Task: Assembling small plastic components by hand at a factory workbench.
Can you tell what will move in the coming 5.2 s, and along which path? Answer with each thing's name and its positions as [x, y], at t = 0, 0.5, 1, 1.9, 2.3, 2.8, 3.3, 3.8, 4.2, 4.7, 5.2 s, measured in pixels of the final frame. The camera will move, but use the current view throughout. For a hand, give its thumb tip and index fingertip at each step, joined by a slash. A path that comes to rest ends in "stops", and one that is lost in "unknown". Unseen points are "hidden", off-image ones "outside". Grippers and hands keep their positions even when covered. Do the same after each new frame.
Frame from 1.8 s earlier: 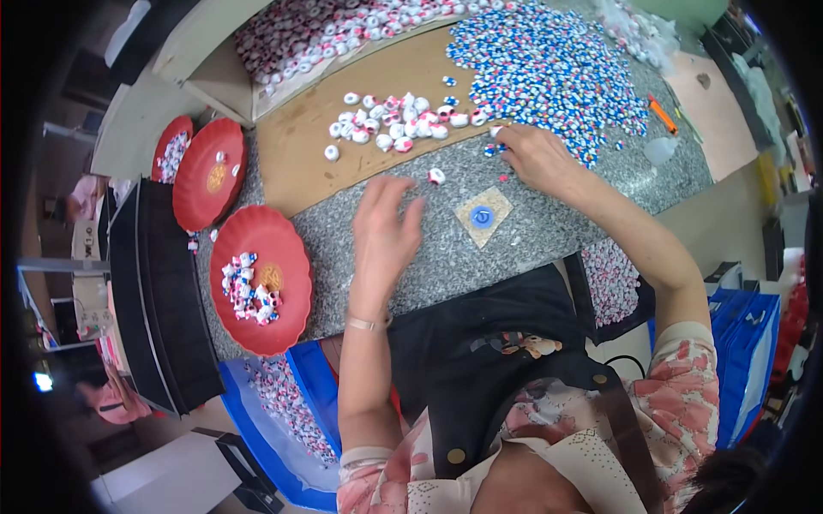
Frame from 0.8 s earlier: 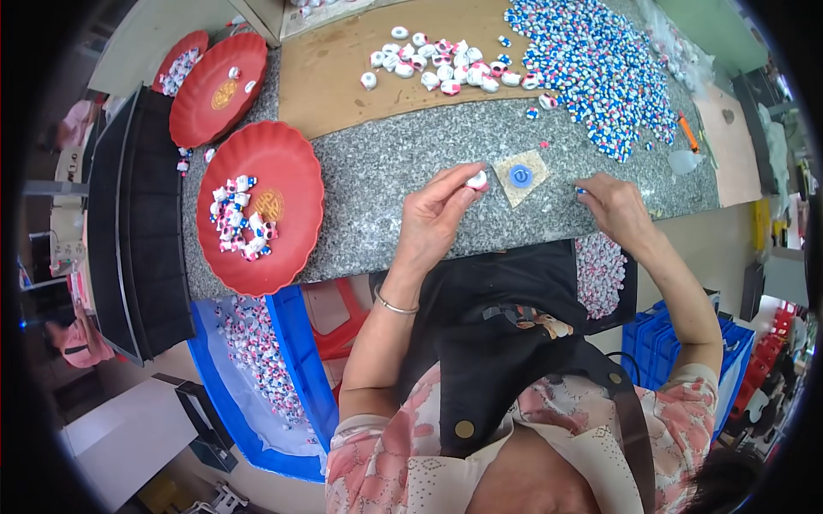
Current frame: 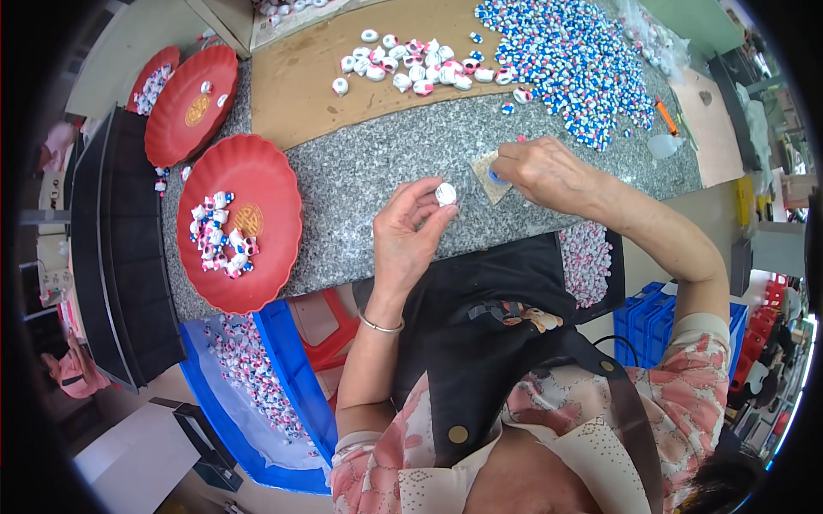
white and pink toy head: [445, 194] [495, 198] [464, 229] hidden hidden hidden hidden hidden hidden hidden hidden
small blue toy body: [494, 176] [505, 189] [475, 226] hidden hidden hidden hidden hidden hidden hidden hidden
white and pink toy head: hidden hidden hidden hidden [428, 195] [460, 193] [493, 222] [267, 225] hidden hidden hidden
small blue toy body: [507, 109] [507, 109] [507, 109] [554, 172] [495, 173] [504, 168] [507, 218] [272, 210] hidden hidden hidden
white and pink toy head: [522, 95] [522, 95] [522, 95] [522, 95] [522, 95] [522, 95] [522, 95] [521, 94] [509, 111] [462, 126] [454, 170]
left hand: [453, 209]/[443, 180] [491, 210]/[488, 181] [460, 235]/[469, 218] [410, 99]/[416, 88] [432, 211]/[424, 175] [467, 207]/[456, 181] [493, 225]/[505, 206] [275, 229]/[264, 206] [498, 126]/[497, 111] [461, 135]/[465, 113] [446, 182]/[450, 155]
right hand: [517, 176]/[508, 172] [512, 194]/[505, 191] [485, 221]/[477, 213] [556, 177]/[554, 168] [519, 172]/[512, 170] [514, 173]/[510, 160] [512, 223]/[504, 217] [534, 107]/[524, 95] [532, 112]/[521, 97] [537, 110]/[520, 99] [558, 178]/[548, 166]

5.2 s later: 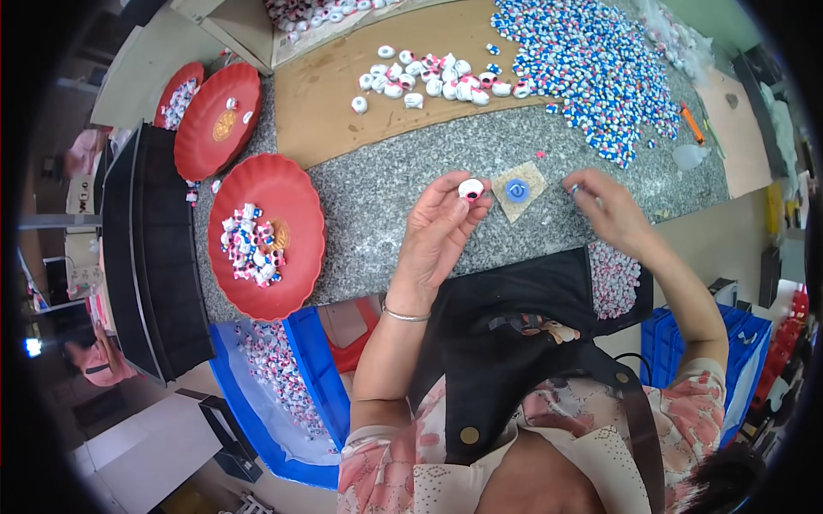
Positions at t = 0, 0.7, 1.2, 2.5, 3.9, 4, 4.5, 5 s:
white and pink toy head: [471, 190] [476, 215] [471, 215] [496, 244] hidden hidden hidden hidden
small blue toy body: [572, 189] [565, 192] [529, 188] hidden hidden hidden hidden hidden
white and pink toy head: hidden hidden hidden hidden [428, 70] [421, 60] [419, 185] [463, 220]
left hand: [462, 202]/[467, 174] [473, 227]/[473, 196] [474, 230]/[469, 199] [491, 246]/[510, 229] [442, 84]/[464, 64] [442, 74]/[458, 54] [441, 205]/[446, 173] [466, 241]/[461, 206]
right hand: [578, 194]/[568, 182] [574, 199]/[569, 189] [541, 191]/[538, 182] [507, 245]/[502, 238] [533, 177]/[543, 180] [534, 171]/[542, 172] [569, 186]/[571, 182] [538, 196]/[533, 192]

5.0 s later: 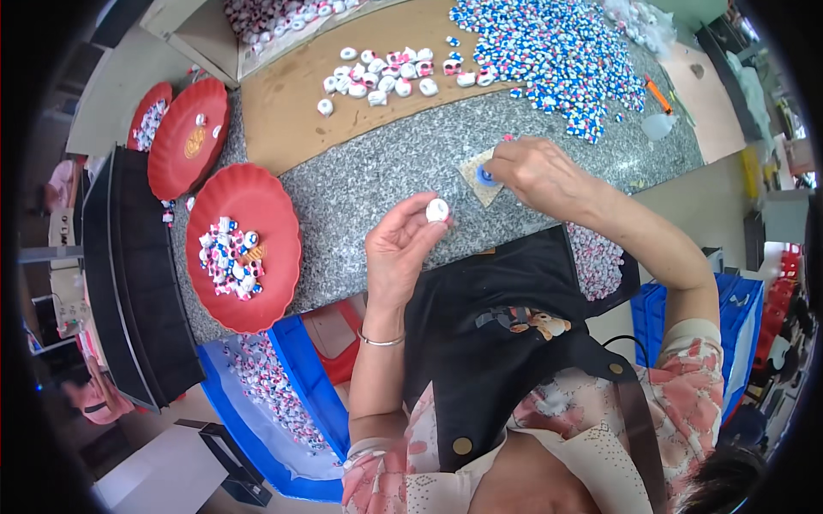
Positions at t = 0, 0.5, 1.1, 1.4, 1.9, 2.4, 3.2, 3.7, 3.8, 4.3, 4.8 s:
white and pink toy head: [437, 211] [451, 197] [483, 219] [471, 218] [226, 221] [246, 208] stops
small blue toy body: [486, 173] [489, 171] [497, 214] [483, 215] hidden hidden hidden hidden hidden hidden hidden
white and pink toy head: [325, 107] [325, 107] [325, 107] [325, 107] [325, 107] [316, 100] [405, 194] [436, 207] [433, 203] [431, 197] [472, 199]
small blue toy body: hidden hidden hidden hidden hidden [552, 143] [535, 155] [524, 164] [519, 170] [486, 178] [492, 188]
left hand: [441, 229]/[433, 194] [453, 212]/[441, 183] [482, 223]/[494, 203] [472, 221]/[484, 204] [246, 245]/[223, 226] [322, 106]/[314, 103] [404, 210]/[398, 178] [441, 225]/[432, 194] [440, 220]/[431, 189] [441, 212]/[428, 182] [479, 214]/[470, 184]
right hand: [510, 179]/[504, 175] [505, 173]/[500, 168] [504, 218]/[494, 205] [489, 221]/[481, 212] [522, 100]/[512, 92] [555, 151]/[547, 133] [543, 191]/[540, 180] [533, 174]/[527, 163] [526, 178]/[522, 167] [511, 182]/[501, 177] [501, 188]/[491, 190]

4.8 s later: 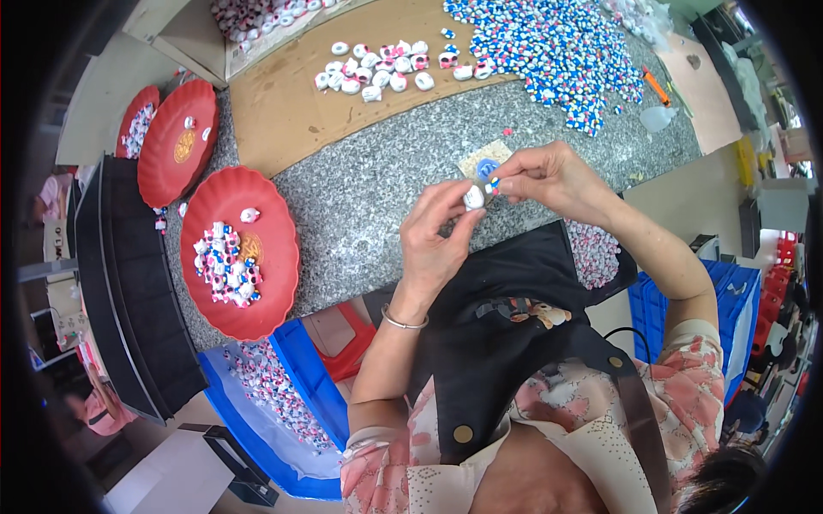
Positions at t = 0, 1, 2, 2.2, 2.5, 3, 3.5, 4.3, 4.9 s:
white and pink toy head: hidden hidden [415, 211] [423, 214] [446, 201] [491, 199] [492, 209] [248, 212] hidden
small blue toy body: hidden hidden [495, 166] [483, 174] [490, 166] [502, 190] [498, 168] [251, 198] hidden
left hand: [480, 212]/[471, 181] [263, 213]/[232, 186] [415, 217]/[412, 190] [428, 232]/[420, 194] [455, 219]/[443, 188] [492, 212]/[496, 182] [474, 205]/[498, 202] [255, 214]/[245, 199] [451, 77]/[454, 67]
right hand: [502, 185]/[493, 187] [587, 135]/[564, 122] [516, 169]/[506, 167] [512, 171]/[506, 171] [503, 168]/[496, 162] [510, 193]/[501, 189] [503, 172]/[485, 169] [567, 141]/[562, 130] [536, 106]/[535, 104]

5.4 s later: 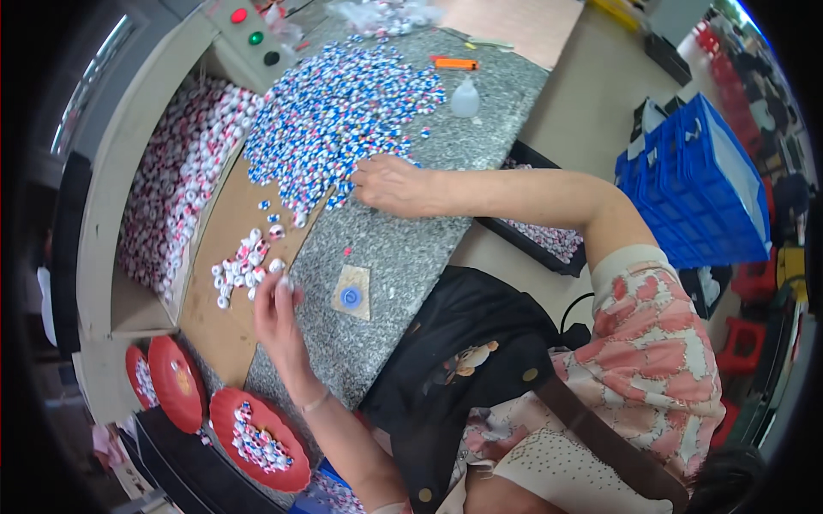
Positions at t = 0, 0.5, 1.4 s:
white and pink toy head: [285, 283] [302, 345] [339, 331]
left hand: [284, 287]/[280, 272] [304, 355]/[287, 332] [339, 342]/[325, 318]
right hand: [374, 200]/[372, 197] [349, 214]/[350, 209] [410, 241]/[408, 237]

